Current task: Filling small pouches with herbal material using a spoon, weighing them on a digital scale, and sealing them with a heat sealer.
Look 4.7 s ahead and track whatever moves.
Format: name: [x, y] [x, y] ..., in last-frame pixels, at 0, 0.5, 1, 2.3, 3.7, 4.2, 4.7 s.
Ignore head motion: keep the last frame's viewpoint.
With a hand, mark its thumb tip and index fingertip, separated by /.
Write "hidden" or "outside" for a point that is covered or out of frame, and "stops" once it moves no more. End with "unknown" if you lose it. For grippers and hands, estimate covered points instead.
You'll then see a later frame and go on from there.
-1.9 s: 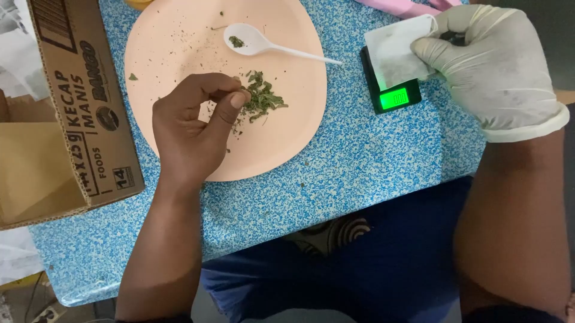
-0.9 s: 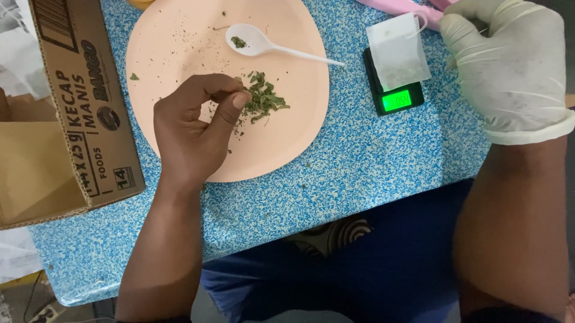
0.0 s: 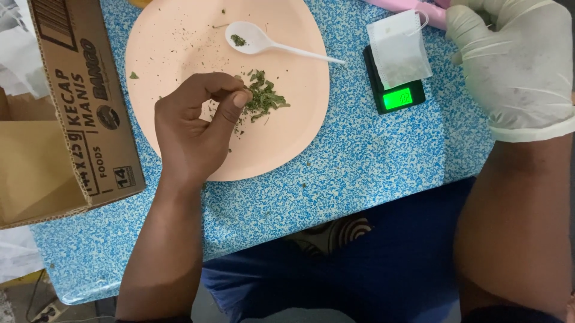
white tea bag pouch: [399, 49] [399, 49] [399, 49] [291, 57] [135, 71] [114, 81] [112, 80]
white plastic spoon: [270, 44] [270, 44] [270, 44] [270, 44] [273, 55] [239, 73] [251, 90]
left hand: [243, 95]/[238, 85] [242, 94]/[239, 86] [242, 96]/[240, 86] [244, 105]/[219, 54] [99, 67]/[105, 60] [76, 70]/[86, 50] [76, 70]/[77, 45]
right hand: [444, 3]/outside [442, 5]/[438, 4] [434, 25]/[434, 20] [315, 57]/[330, 10] [279, 59]/[285, 64] [237, 73]/[244, 73] [248, 88]/[248, 85]

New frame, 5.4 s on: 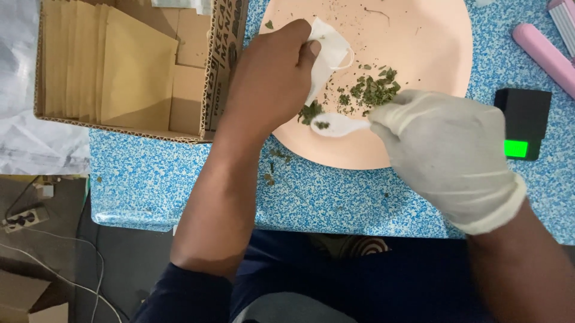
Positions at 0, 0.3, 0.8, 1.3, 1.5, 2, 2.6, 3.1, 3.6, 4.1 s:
white tea bag pouch: [323, 57] [327, 59] [324, 42] [315, 47] [316, 52] [323, 31] [362, 47] [376, 76] [381, 84] [396, 62]
white plastic spoon: [357, 125] [348, 106] [363, 97] [370, 69] [358, 63] [365, 85] [427, 97] [463, 78] [455, 76] [448, 57]
left hand: [311, 45]/[294, 65] [314, 46]/[295, 64] [309, 32]/[285, 53] [304, 35]/[282, 58] [303, 39]/[285, 63] [303, 14]/[304, 28] [350, 40]/[346, 39] [362, 60]/[352, 78] [370, 68]/[355, 86] [376, 56]/[381, 58]
right hand: [379, 117]/[391, 146] [371, 105]/[367, 116] [387, 94]/[381, 97] [412, 79]/[412, 81] [410, 88]/[397, 79] [389, 85]/[380, 90] [458, 105]/[449, 97] [491, 93]/[493, 75] [479, 89]/[482, 74] [502, 69]/[482, 57]

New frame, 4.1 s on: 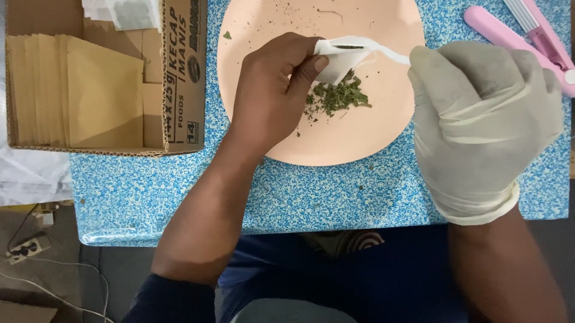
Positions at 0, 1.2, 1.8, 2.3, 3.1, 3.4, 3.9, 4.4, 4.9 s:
white tea bag pouch: [340, 59] [328, 52] [367, 78] [363, 79] [368, 92] [426, 78] [382, 112] [360, 88] [359, 87]
white plastic spoon: [382, 50] [369, 66] [356, 65] stops
left hand: [319, 56]/[326, 58] [313, 46]/[311, 43] [347, 80]/[351, 58] [344, 73]/[351, 71] [362, 97]/[358, 86] [371, 101]/[373, 83] [377, 122]/[372, 104] [355, 91]/[348, 75] [355, 90]/[347, 75]
right hand: [434, 55]/[411, 46] [382, 71]/[389, 61] [378, 78]/[382, 68] [378, 84]/[378, 62] [383, 93]/[381, 76] [445, 74]/[477, 27] [396, 111]/[395, 93] [517, 88]/[518, 60] [505, 96]/[503, 70]

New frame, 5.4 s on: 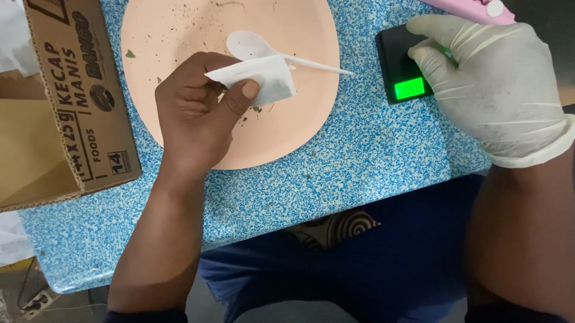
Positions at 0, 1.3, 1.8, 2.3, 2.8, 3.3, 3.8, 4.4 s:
white tea bag pouch: [258, 80] [260, 81] [259, 81] [258, 82] [260, 82] [260, 82] [269, 93] [286, 95]
left hand: [254, 85]/[244, 73] [255, 84]/[248, 74] [254, 85]/[247, 74] [253, 87]/[245, 74] [256, 86]/[246, 71] [254, 87]/[246, 72] [264, 100]/[254, 80] [279, 107]/[271, 85]
right hand: [421, 50]/[414, 25] [422, 48]/[415, 22] [420, 51]/[415, 23] [458, 47]/[449, 21] [447, 70]/[434, 48] [441, 69]/[435, 47] [328, 104]/[325, 65] [318, 104]/[313, 82]

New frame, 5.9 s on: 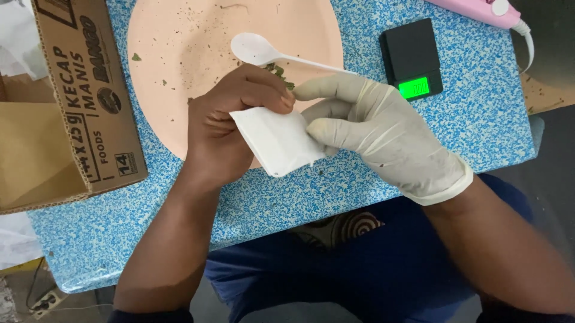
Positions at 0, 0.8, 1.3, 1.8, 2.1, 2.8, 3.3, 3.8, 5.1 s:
white tea bag pouch: [279, 139] [275, 149] [417, 34] [417, 33] [416, 35] [410, 35] stops
left hand: [280, 114]/[283, 109] [291, 130]/[289, 106] [269, 93]/[267, 72] stops
right hand: [312, 129]/[296, 93] [304, 146]/[299, 129] [440, 48]/[441, 32] [432, 40]/[442, 38] [431, 44]/[440, 36] outside/[479, 8] outside/[487, 10] outside/[488, 13] outside

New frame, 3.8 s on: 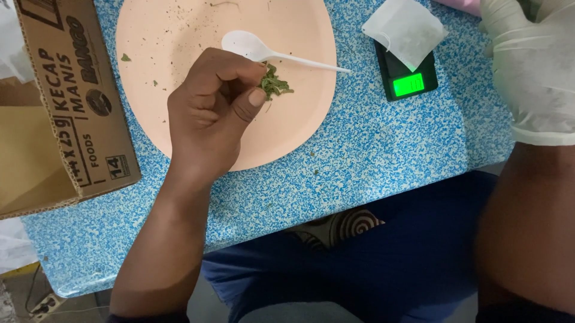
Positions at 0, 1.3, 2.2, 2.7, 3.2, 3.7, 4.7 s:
white tea bag pouch: [405, 30] [405, 30] [404, 31] [412, 28] [371, 31] [278, 75] [265, 63]
left hand: [261, 91]/[256, 73] [259, 92]/[257, 73] [260, 93]/[258, 75] [261, 93]/[258, 74] [285, 111]/[282, 72] [282, 111]/[275, 77] [270, 101]/[264, 73]
right hand: outside/[484, 7] outside [425, 29]/[441, 14] [430, 30]/[441, 8] [375, 68]/[392, 21] [318, 103]/[310, 76] [419, 50]/[415, 15]

